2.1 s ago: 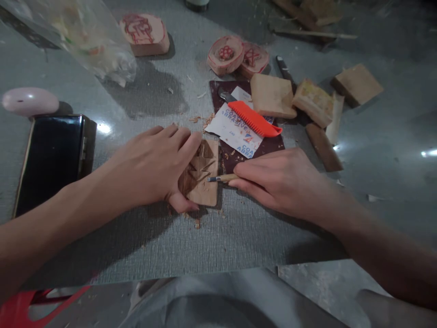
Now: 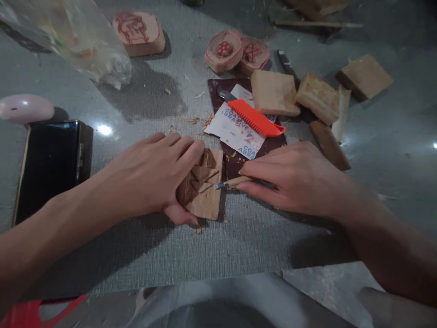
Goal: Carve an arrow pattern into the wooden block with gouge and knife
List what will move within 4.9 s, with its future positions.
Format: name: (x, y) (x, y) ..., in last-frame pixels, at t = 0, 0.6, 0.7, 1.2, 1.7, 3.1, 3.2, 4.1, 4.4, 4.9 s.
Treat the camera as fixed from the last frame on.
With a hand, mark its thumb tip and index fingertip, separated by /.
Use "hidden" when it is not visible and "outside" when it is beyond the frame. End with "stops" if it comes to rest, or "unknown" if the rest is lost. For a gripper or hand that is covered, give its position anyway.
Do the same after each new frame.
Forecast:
wooden-handled carving gouge: (236, 181) (236, 183) (236, 183) (236, 183) (236, 183) (233, 184) (233, 184) (234, 191) (230, 193) (236, 191)
right hand: (236, 184)/(253, 185) (235, 185)/(251, 186) (235, 186)/(251, 186) (236, 185)/(251, 186) (235, 185)/(250, 186) (234, 188)/(250, 189) (234, 187)/(251, 190) (237, 191)/(258, 195) (230, 196)/(249, 197) (237, 191)/(257, 195)

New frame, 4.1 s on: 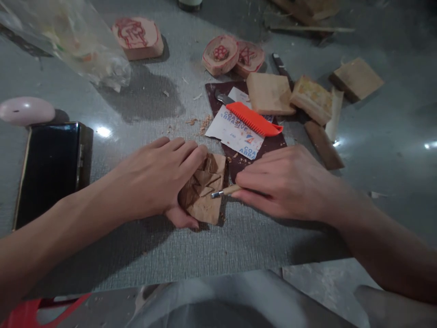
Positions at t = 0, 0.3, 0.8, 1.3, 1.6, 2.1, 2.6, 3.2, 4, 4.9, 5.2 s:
wooden-handled carving gouge: (231, 190) (228, 192) (234, 189) (233, 181) (233, 181) (238, 176) (238, 177) (238, 176) (236, 178) (240, 173) (237, 173)
left hand: (199, 223)/(197, 166) (201, 222)/(199, 165) (204, 221)/(198, 167) (204, 209)/(183, 167) (202, 202)/(191, 171) (195, 210)/(192, 178) (197, 213)/(192, 178) (188, 212)/(177, 181) (185, 203)/(172, 182) (183, 208)/(173, 182) (185, 208)/(173, 182)
right hand: (234, 190)/(255, 194) (228, 194)/(246, 196) (234, 190)/(254, 193) (232, 184)/(250, 186) (233, 183)/(249, 186) (239, 176)/(255, 180) (240, 177)/(253, 181) (240, 176)/(251, 180) (238, 179)/(253, 182) (244, 173)/(263, 182) (242, 175)/(257, 183)

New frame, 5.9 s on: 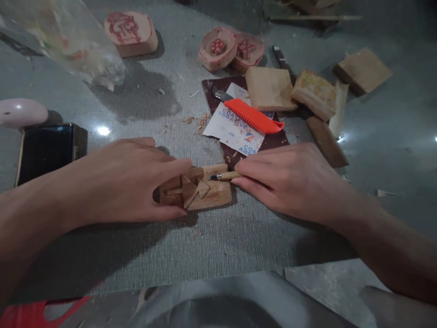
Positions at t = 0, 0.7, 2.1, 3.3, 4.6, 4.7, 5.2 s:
wooden block with carved arrow pattern: (195, 188) (195, 187) (197, 190) (197, 191) (216, 153) (211, 159) (196, 164)
wooden-handled carving gouge: (231, 175) (238, 173) (239, 175) (240, 179) (298, 126) (294, 130) (287, 133)
left hand: (184, 206)/(172, 187) (180, 206)/(176, 183) (181, 209)/(173, 186) (179, 208)/(172, 188) (178, 175)/(207, 165) (179, 176)/(207, 168) (181, 161)/(197, 152)
right hand: (235, 176)/(248, 185) (240, 174)/(254, 179) (245, 175)/(253, 179) (247, 182)/(258, 187) (292, 135)/(290, 135) (288, 136)/(285, 136) (286, 135)/(283, 141)

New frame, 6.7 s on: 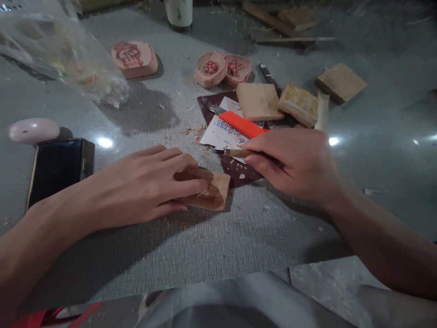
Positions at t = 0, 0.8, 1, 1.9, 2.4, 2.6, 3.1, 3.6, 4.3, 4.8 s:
wooden block with carved arrow pattern: (199, 189) (196, 190) (196, 194) stops
wooden-handled carving gouge: (241, 153) (234, 174) (234, 182) (234, 183) (252, 213) (252, 214) (251, 212) (233, 193) (234, 189) (233, 184)
left hand: (185, 194)/(200, 192) (187, 201)/(190, 179) (184, 201)/(194, 180) (184, 208)/(186, 180) (182, 206)/(180, 183) (182, 207)/(179, 183) (184, 206)/(185, 178) (181, 206)/(181, 185) stops
right hand: (242, 158)/(244, 161) (232, 176)/(247, 178) (232, 184)/(249, 183) (233, 185)/(248, 184) (249, 224)/(250, 202) (250, 226)/(253, 203) (252, 225)/(257, 204) (230, 197)/(249, 192) (232, 189)/(251, 190) (232, 185)/(250, 186)

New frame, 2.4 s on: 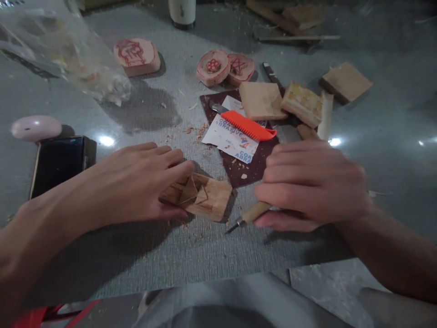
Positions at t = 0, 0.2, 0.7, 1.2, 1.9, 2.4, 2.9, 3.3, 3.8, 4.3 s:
wooden-handled carving gouge: (255, 213) (255, 214) (253, 212) (235, 193) (236, 189) (235, 184) (236, 188) (235, 187) stops
right hand: (252, 225)/(252, 202) (252, 227)/(255, 203) (255, 226)/(259, 204) (232, 197)/(251, 192) (234, 189)/(253, 189) (234, 185)/(252, 186) (235, 189)/(255, 190) (233, 188)/(253, 188) (233, 187)/(252, 189) (233, 187)/(250, 188)

